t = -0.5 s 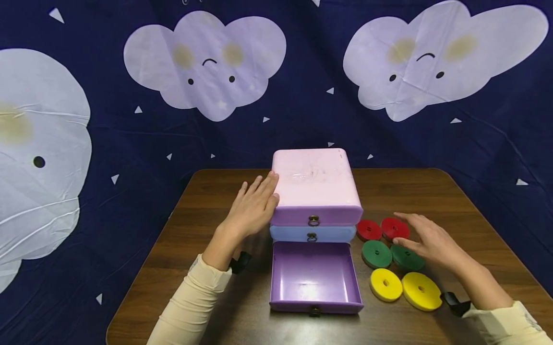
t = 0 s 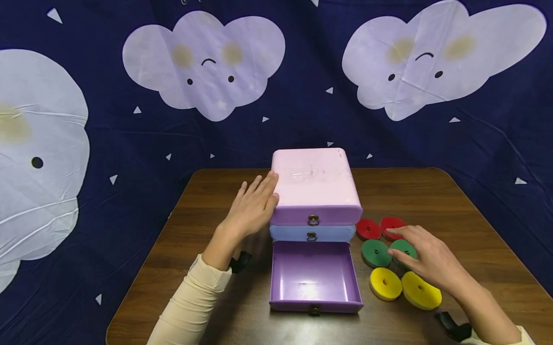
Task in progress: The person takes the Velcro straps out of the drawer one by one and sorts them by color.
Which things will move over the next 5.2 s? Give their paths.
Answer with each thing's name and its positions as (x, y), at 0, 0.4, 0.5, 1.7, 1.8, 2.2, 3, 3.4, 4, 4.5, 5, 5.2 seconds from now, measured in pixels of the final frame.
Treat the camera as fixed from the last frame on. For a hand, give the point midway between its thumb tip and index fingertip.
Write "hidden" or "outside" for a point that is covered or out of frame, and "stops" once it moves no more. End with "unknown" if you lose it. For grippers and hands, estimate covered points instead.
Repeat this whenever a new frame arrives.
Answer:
purple plastic drawer with ring pull: (314, 278) (314, 278) (314, 278) (314, 278) (314, 278) (314, 278) (312, 274) (312, 272) (312, 267) (312, 262) (312, 258) (312, 256)
right hand: (391, 244) (383, 264) (380, 273) (327, 323) (324, 323) (315, 321) (310, 314) (309, 308) (310, 295) (310, 283) (309, 274) (309, 270)

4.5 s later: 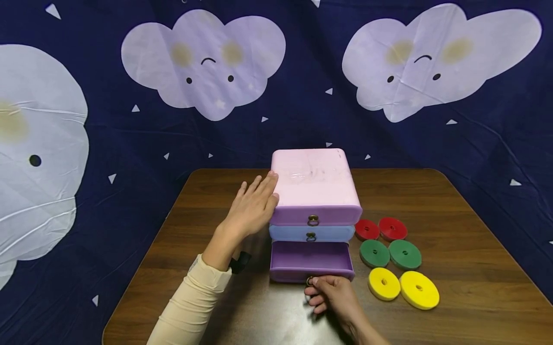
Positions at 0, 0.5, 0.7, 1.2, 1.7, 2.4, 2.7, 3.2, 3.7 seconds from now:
purple plastic drawer with ring pull: (311, 263) (311, 258) (311, 256) (311, 253) (311, 250) stops
right hand: (309, 283) (309, 274) (309, 270) (310, 264) (310, 258) (310, 254) (311, 255) (317, 256) (325, 248)

